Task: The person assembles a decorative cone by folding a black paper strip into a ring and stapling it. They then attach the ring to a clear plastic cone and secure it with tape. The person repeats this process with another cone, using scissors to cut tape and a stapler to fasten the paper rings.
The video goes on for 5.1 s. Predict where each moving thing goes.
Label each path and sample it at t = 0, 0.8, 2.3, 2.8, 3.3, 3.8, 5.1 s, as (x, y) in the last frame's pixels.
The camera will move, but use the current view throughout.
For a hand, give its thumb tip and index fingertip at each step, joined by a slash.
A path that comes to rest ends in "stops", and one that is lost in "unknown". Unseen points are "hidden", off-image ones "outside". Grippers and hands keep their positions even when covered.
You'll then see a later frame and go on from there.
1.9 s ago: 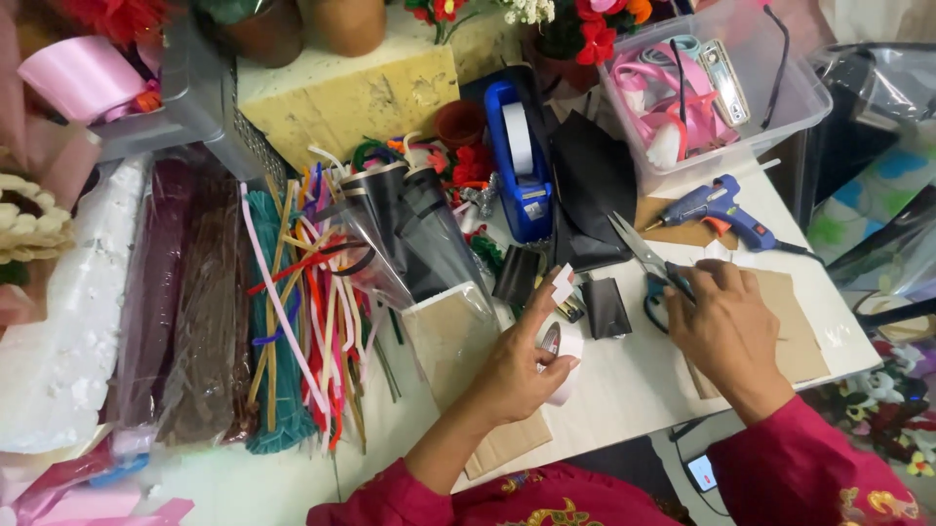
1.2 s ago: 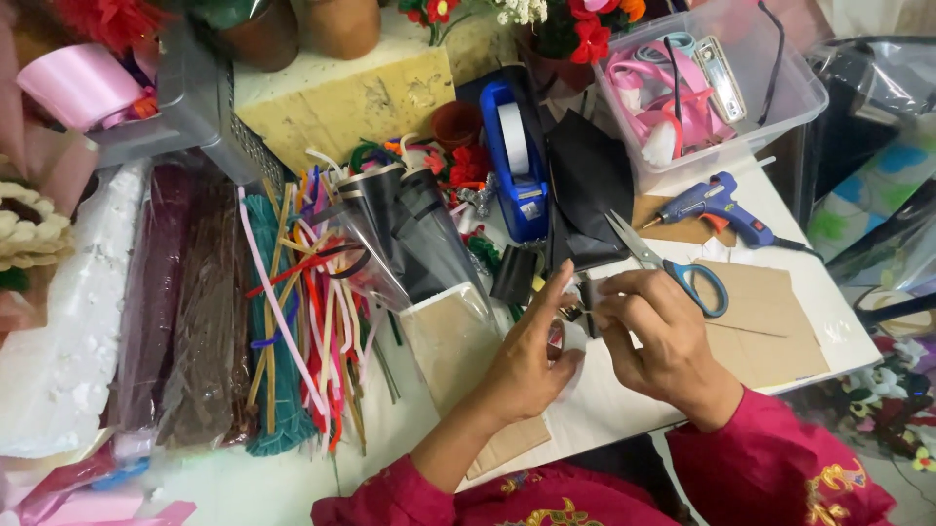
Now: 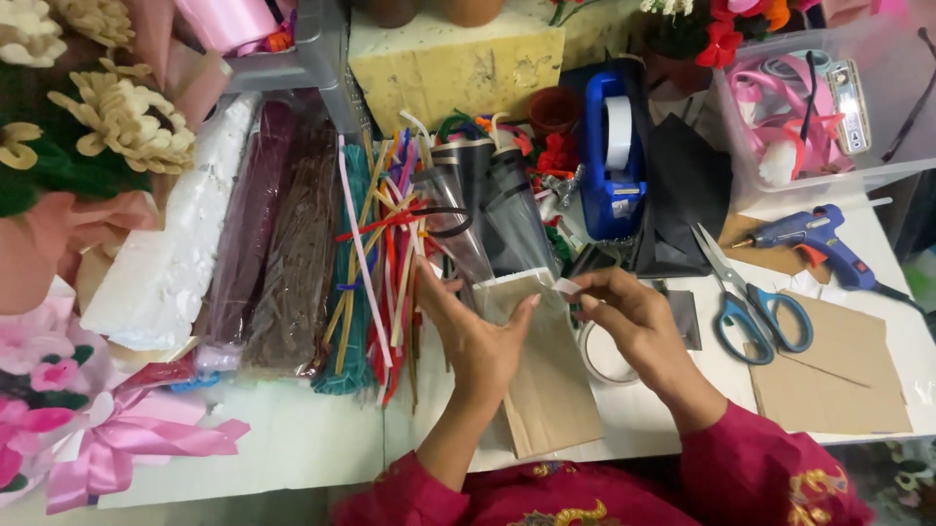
cardboard bouquet base with black and clear cones: (521, 304) (516, 316) (513, 323) (514, 319) (516, 316) stops
small white tape piece: (566, 288) (502, 294) hidden hidden hidden hidden (501, 299)
small white tape piece: hidden (436, 285) (440, 285) (440, 285) (443, 285) (444, 288) (556, 392)
left hand: (531, 302)/(419, 259) (478, 307)/(402, 257) (482, 310)/(407, 261) (479, 306)/(407, 260) (483, 311)/(408, 269) (489, 304)/(414, 273) (550, 394)/(535, 353)
right hand: (586, 298)/(574, 287) (509, 284)/(509, 285) (495, 296)/(497, 300) (488, 298)/(494, 295) (492, 304)/(498, 298) (504, 331)/(489, 291) (576, 385)/(575, 383)

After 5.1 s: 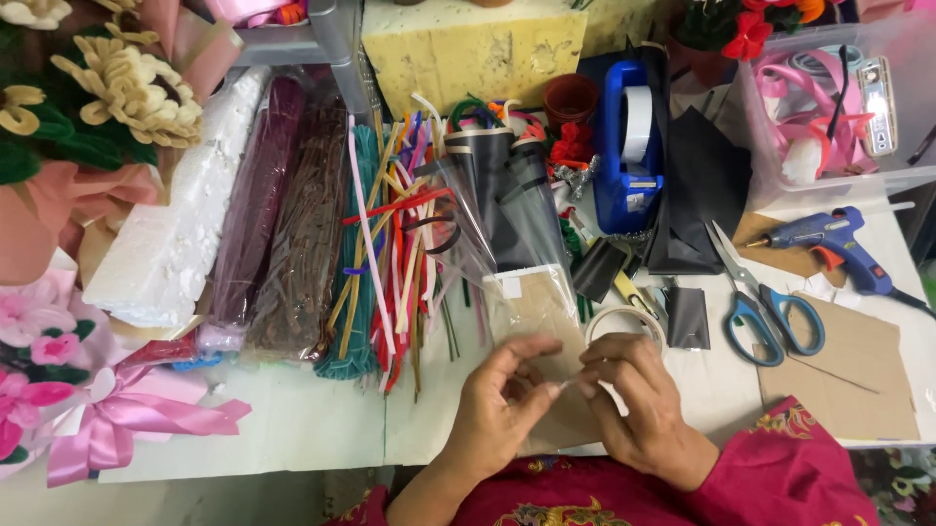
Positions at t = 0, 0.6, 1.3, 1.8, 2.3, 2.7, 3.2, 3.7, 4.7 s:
small white tape piece: (565, 384) (572, 357) (575, 274) (553, 263) hidden hidden hidden hidden hidden
left hand: (557, 386)/(543, 344) (558, 360)/(558, 361) (556, 278)/(556, 274) (541, 265)/(540, 265) (523, 266)/(530, 266) (528, 273)/(529, 281) (525, 276)/(529, 281) (527, 271)/(531, 269) (542, 310)/(539, 291)
right hand: (585, 377)/(584, 376) (588, 361)/(580, 354) (533, 286)/(541, 234) (574, 267)/(569, 244) stops

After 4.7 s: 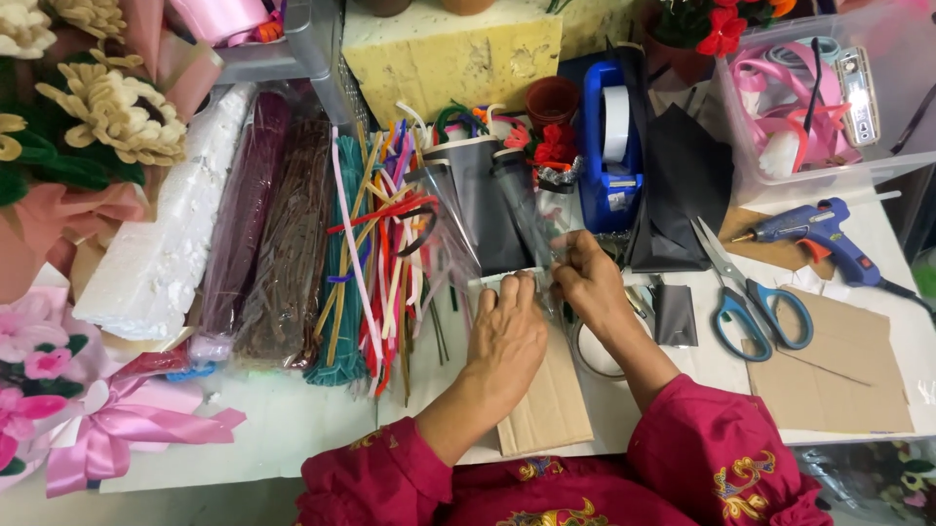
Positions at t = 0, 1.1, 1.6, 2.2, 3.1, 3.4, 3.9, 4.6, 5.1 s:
small white tape piece: hidden hidden (533, 292) (549, 305) hidden hidden hidden hidden hidden
left hand: (529, 314)/(526, 295) (542, 320)/(530, 293) (504, 361)/(448, 323) (534, 354)/(478, 302) (540, 372)/(448, 292) (544, 377)/(452, 292) (541, 376)/(456, 294) stops
right hand: (557, 267)/(550, 248) (552, 268)/(551, 247) (565, 275)/(565, 254) (605, 286)/(622, 236) (574, 326)/(572, 320) (580, 323)/(584, 324) (558, 324)/(561, 313) (566, 322)/(556, 317) (554, 322)/(555, 321)

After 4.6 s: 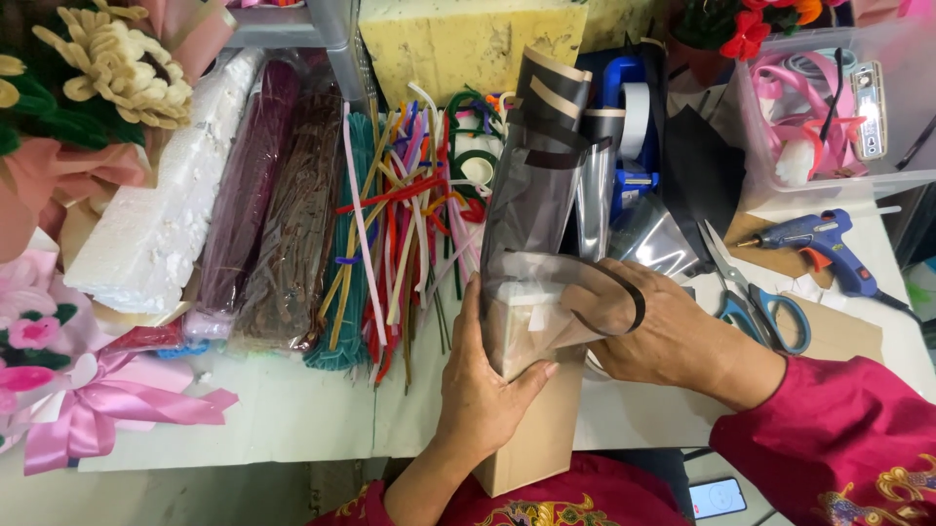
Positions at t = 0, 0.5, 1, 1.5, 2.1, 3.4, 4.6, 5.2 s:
cardboard bouquet base with black and clear cones: (538, 300) (536, 299) (536, 300) (534, 302) (533, 297) (506, 294) (520, 293) (513, 296)
folded black paper strip: (684, 314) (684, 314) (684, 314) (684, 314) (684, 314) (684, 314) (703, 321) (587, 365)
left hand: (552, 366)/(474, 277) (549, 364)/(471, 278) (549, 362)/(474, 278) (547, 361)/(473, 278) (547, 360)/(473, 274) (517, 331)/(439, 268) (521, 324)/(452, 277) (570, 368)/(574, 354)
right hand: (583, 314)/(573, 308) (572, 313)/(573, 313) (577, 316)/(576, 307) (585, 312)/(598, 324) (586, 315)/(592, 331) (763, 306)/(757, 306) (721, 311)/(729, 310) (620, 365)/(605, 352)

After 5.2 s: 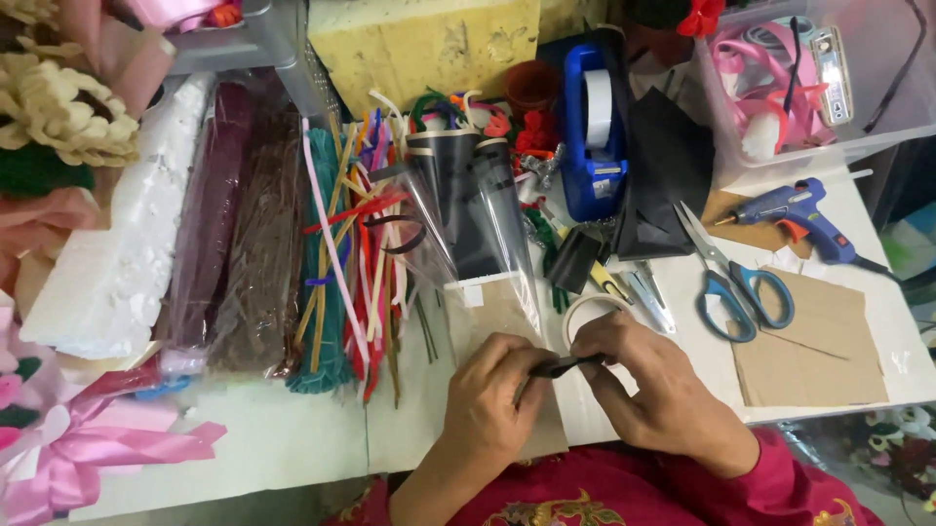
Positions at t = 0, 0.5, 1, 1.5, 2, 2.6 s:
folded black paper strip: (565, 364) (534, 378) (513, 358) (510, 344) (501, 332) (534, 281)
left hand: (549, 368)/(551, 353) (528, 377)/(530, 365) (513, 363)/(511, 361) (513, 353)/(507, 353) (508, 346)/(484, 374) (540, 292)/(528, 305)
right hand: (597, 361)/(580, 350) (583, 320)/(571, 296) (522, 267)/(510, 267) (548, 275)/(554, 274) (564, 284)/(541, 285) (549, 296)/(551, 275)

